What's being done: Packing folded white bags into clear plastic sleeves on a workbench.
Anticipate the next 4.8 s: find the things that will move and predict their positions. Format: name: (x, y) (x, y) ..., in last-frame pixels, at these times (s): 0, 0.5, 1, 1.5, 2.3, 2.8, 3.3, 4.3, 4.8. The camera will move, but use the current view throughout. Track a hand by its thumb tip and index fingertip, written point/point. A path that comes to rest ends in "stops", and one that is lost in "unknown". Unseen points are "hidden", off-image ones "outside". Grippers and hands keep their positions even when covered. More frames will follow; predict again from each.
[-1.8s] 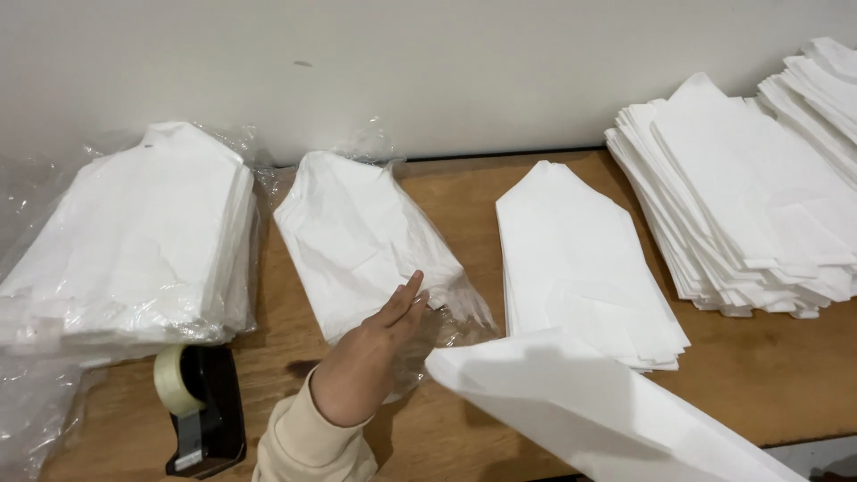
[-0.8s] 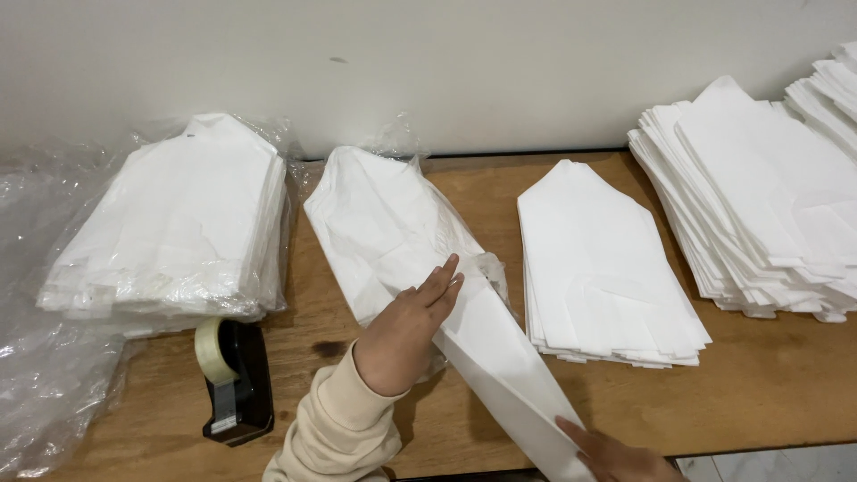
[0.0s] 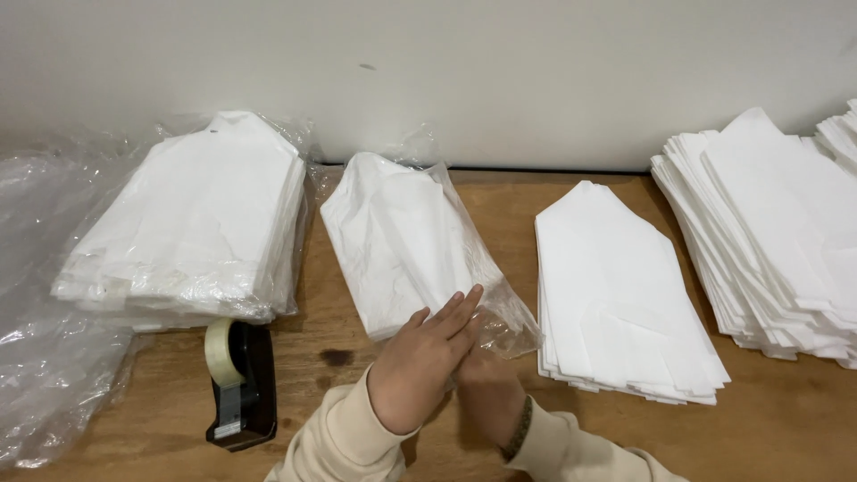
folded white bag: (428, 268) (414, 258) (415, 259) (420, 269) (395, 241) (405, 240) stops
folded white bag: (617, 292) (617, 292) (617, 292) (617, 292) (617, 292) (617, 292) (617, 292) (613, 299) (635, 294)
clear plastic sleeve: (418, 261) (412, 253) (413, 248) (418, 249) (407, 238) (423, 240) (434, 247) (451, 250) (446, 250)
left hand: (443, 366)/(480, 318) (438, 364)/(471, 330) (427, 362)/(472, 334) (430, 363)/(475, 327) (452, 360)/(479, 328) (439, 365)/(477, 326) (421, 361)/(463, 331) (415, 340)/(471, 321) (418, 350)/(466, 322)
right hand: (472, 370)/(456, 326) (446, 351)/(454, 306) (474, 327)/(479, 302) (450, 364)/(446, 351) (431, 315)/(438, 304) (430, 342)/(426, 333) (599, 352)/(585, 330) (685, 352)/(712, 356) (718, 347)/(733, 346)

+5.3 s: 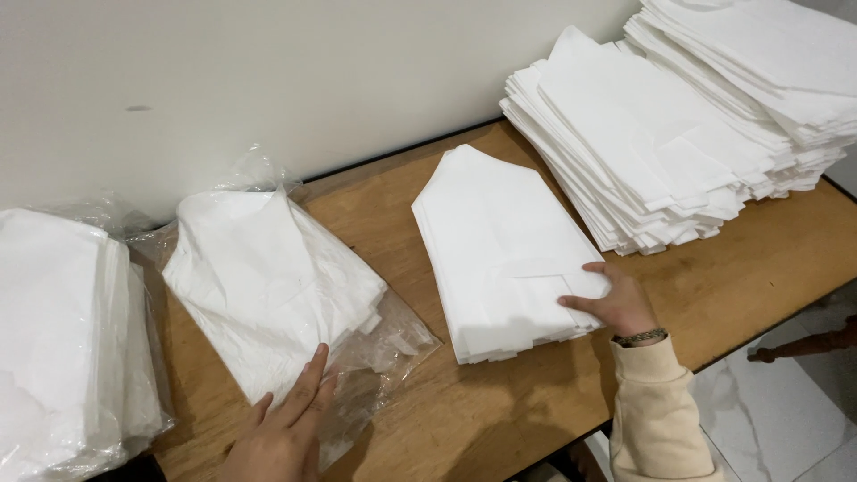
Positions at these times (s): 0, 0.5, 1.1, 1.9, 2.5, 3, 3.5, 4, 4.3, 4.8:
folded white bag: (506, 254) (511, 253) (484, 272) (499, 265) hidden hidden hidden (295, 332) (269, 310) (285, 316)
clear plastic sleeve: (287, 305) (286, 311) (280, 313) (283, 312) (270, 332) (256, 347) (258, 347) (262, 348) (254, 337) (241, 339)
left hand: (300, 435)/(334, 371) (301, 434)/(329, 375) (299, 439)/(329, 380) (301, 438)/(329, 378) (298, 415)/(338, 347) (313, 414)/(341, 344) (319, 407)/(341, 339) (326, 418)/(348, 353) (333, 414)/(346, 360) (315, 432)/(336, 376)
right hand: (569, 294)/(584, 273) (541, 310)/(540, 302) (556, 368)/(536, 336) (547, 333)/(559, 340) unknown

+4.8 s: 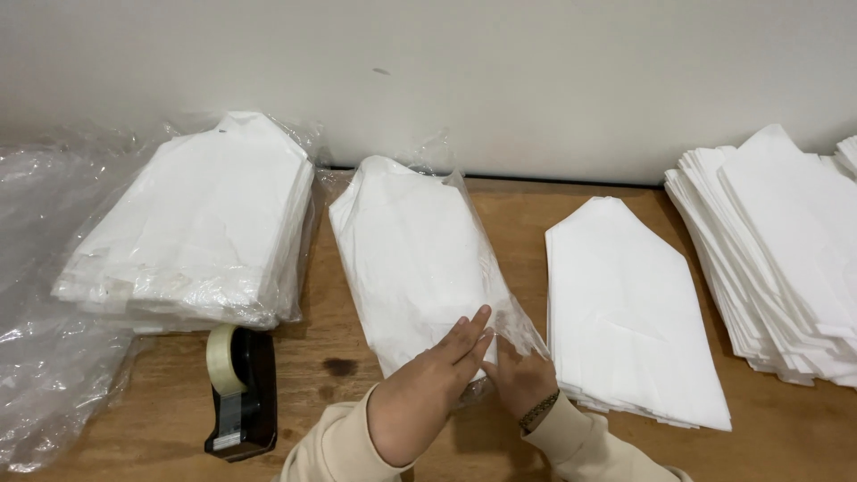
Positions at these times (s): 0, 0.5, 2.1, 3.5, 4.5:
folded white bag: (426, 274) (425, 272) (418, 247) stops
folded white bag: (627, 315) (627, 315) (627, 315) (622, 311) (658, 334)
clear plastic sleeve: (426, 270) (425, 265) (439, 251) (462, 264) (459, 263)
left hand: (448, 374)/(494, 333) (451, 370)/(488, 336) (439, 381)/(489, 339) (424, 351)/(478, 331) (427, 355)/(476, 331)
right hand: (480, 355)/(497, 325) (477, 409)/(458, 376) (436, 364)/(425, 333) (675, 392)/(725, 397) (761, 413)/(766, 396)

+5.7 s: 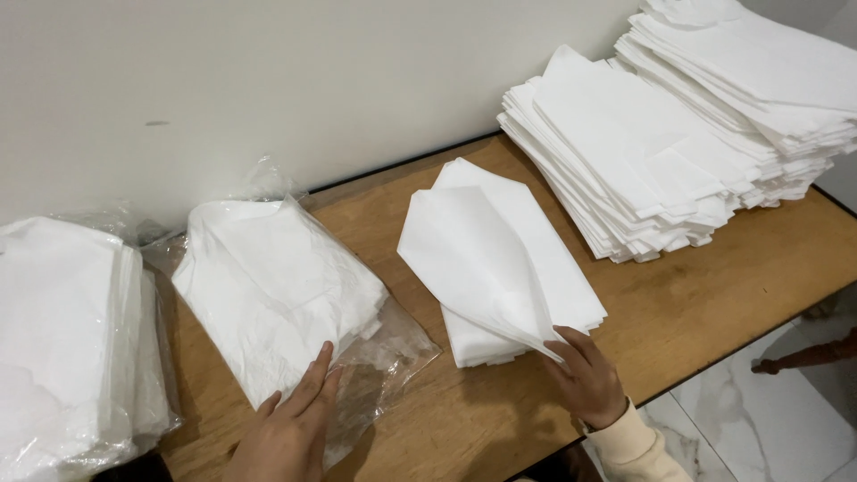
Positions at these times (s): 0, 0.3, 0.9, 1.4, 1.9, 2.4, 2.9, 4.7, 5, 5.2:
folded white bag: (479, 268) (497, 273) (547, 434) (433, 416) (376, 407) (268, 326) (298, 320) (276, 294) (284, 296) (284, 296)
clear plastic sleeve: (291, 311) (286, 316) (268, 327) (270, 337) (268, 341) (253, 337) (261, 326) (268, 318) (280, 318) (287, 322)
left hand: (317, 432)/(337, 370) (302, 430)/(341, 367) (313, 414)/(346, 341) (332, 421)/(343, 340) (301, 415)/(337, 344) (317, 437)/(342, 362) (311, 439)/(347, 370) (342, 434)/(364, 373) (328, 439)/(360, 370) (327, 448)/(355, 373)
right hand: (544, 353)/(550, 345) (564, 357)/(568, 346) (374, 389)/(420, 353) unknown

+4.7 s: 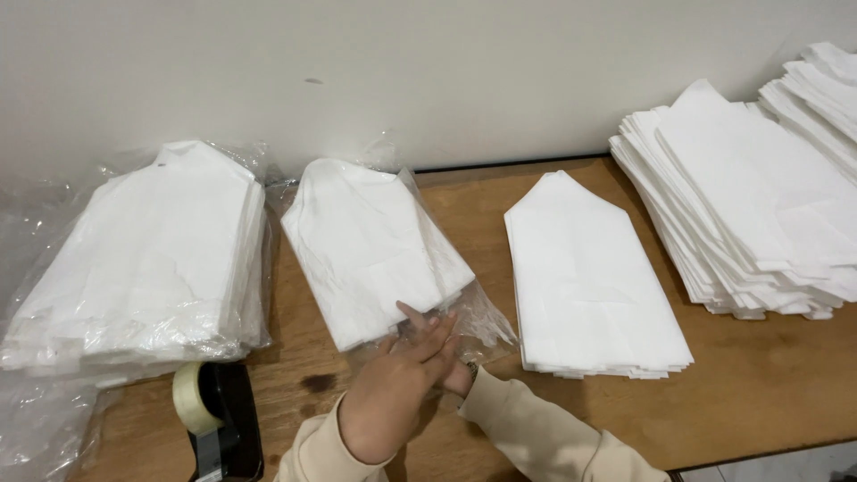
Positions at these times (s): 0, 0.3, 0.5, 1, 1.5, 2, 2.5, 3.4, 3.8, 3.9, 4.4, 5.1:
folded white bag: (587, 276) (587, 276) (587, 276) (587, 276) (587, 276) (594, 278) (628, 293) (583, 290) (585, 283) (596, 274) (594, 267) hidden
clear plastic sleeve: (383, 265) (395, 268) (400, 273) (406, 274) (412, 270) (420, 267) (423, 263) (426, 262) (427, 262) (426, 262) (415, 267) (404, 274)
left hand: (422, 389)/(458, 338) (410, 388)/(456, 334) (408, 396)/(451, 335) (386, 381)/(442, 331) (390, 368)/(442, 330) (393, 354)/(447, 326) (398, 355)/(451, 323) (408, 352)/(450, 326) (411, 353)/(453, 324) (408, 353)/(452, 326) (413, 372)/(442, 327) (391, 343)/(451, 293)
right hand: (418, 323)/(401, 305) (407, 387)/(402, 358) (461, 435)/(442, 408) (649, 331)/(661, 316) (644, 335)/(677, 335) (650, 337)/(688, 342) (693, 356)/(703, 362) (582, 404)/(595, 367) (606, 383)/(603, 364) (645, 375)/(632, 357) (650, 369)/(646, 347) unknown

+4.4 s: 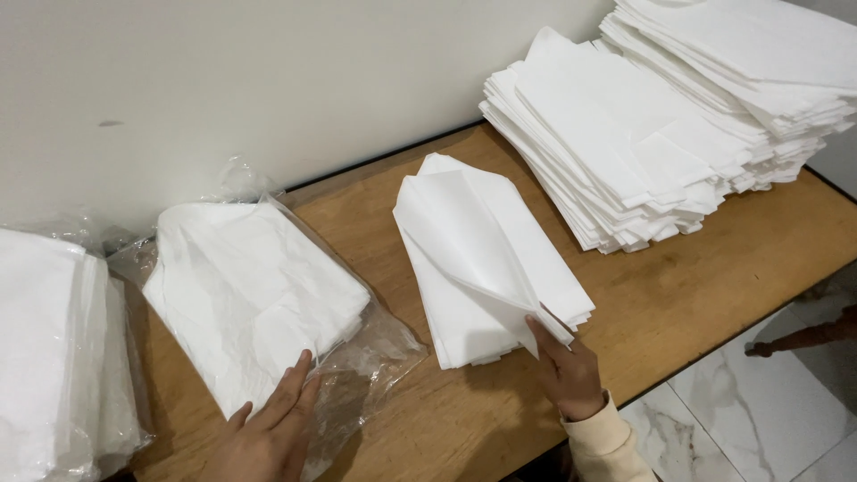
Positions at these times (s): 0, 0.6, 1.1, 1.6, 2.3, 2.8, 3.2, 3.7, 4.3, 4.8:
folded white bag: (469, 254) hidden hidden (374, 422) (237, 358) (232, 350) (243, 339) (252, 329) (231, 311) (223, 300)
clear plastic sleeve: (270, 316) (242, 338) (223, 352) (228, 364) (209, 361) (207, 347) (208, 342) (216, 339) (211, 336) (205, 331)
left hand: (297, 434)/(317, 373) (252, 418)/(301, 343) (275, 412)/(304, 341) (251, 430)/(294, 346) (276, 448)/(298, 374) (273, 455)/(302, 382) (282, 454)/(311, 388) (297, 444)/(319, 390) (316, 443)/(324, 392) (294, 453)/(324, 389)

